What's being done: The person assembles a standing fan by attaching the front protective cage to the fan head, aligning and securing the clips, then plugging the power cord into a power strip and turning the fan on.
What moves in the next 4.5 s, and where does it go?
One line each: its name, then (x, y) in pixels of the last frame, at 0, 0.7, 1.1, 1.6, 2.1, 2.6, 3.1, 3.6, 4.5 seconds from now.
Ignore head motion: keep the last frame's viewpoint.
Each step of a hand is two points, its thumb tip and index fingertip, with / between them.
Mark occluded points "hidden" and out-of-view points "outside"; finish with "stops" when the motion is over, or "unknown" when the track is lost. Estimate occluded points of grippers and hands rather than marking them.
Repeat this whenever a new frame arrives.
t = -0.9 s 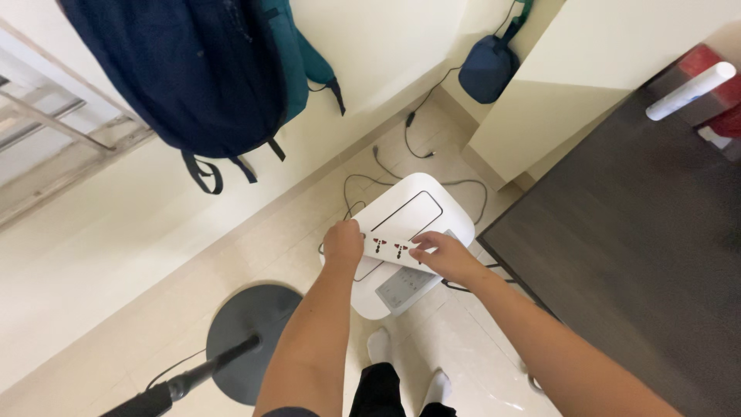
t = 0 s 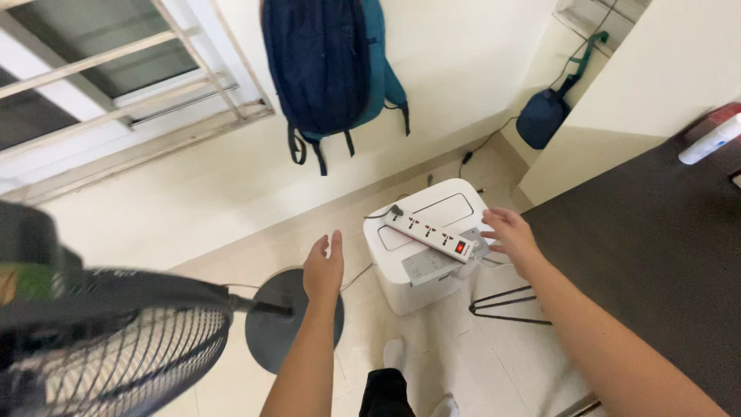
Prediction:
left hand: (338, 234)/(325, 238) (258, 359)/(254, 360) outside outside outside outside (182, 392)/(196, 368) (179, 361)/(199, 332) (214, 292)/(225, 277)
right hand: (486, 213)/(489, 211) (430, 262)/(433, 256) (377, 310)/(387, 297) (333, 378)/(350, 355) (319, 389)/(337, 359) (321, 383)/(337, 353) (308, 379)/(322, 350) (287, 368)/(303, 342) (274, 365)/(287, 340)

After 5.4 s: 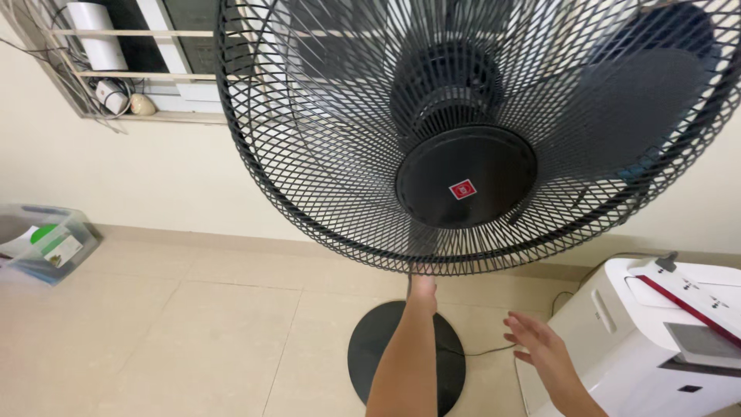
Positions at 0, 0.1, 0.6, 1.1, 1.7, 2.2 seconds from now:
left hand: (425, 258)/(420, 259) (427, 259)/(422, 257) (444, 257)/(445, 250) (447, 247)/(447, 237) (435, 271)/(424, 258) (382, 301)/(356, 291)
right hand: (516, 323)/(510, 318) (516, 319)/(510, 315) (507, 315)/(501, 311) (506, 319)/(499, 315) (507, 320)/(502, 316) (558, 329)/(552, 318)

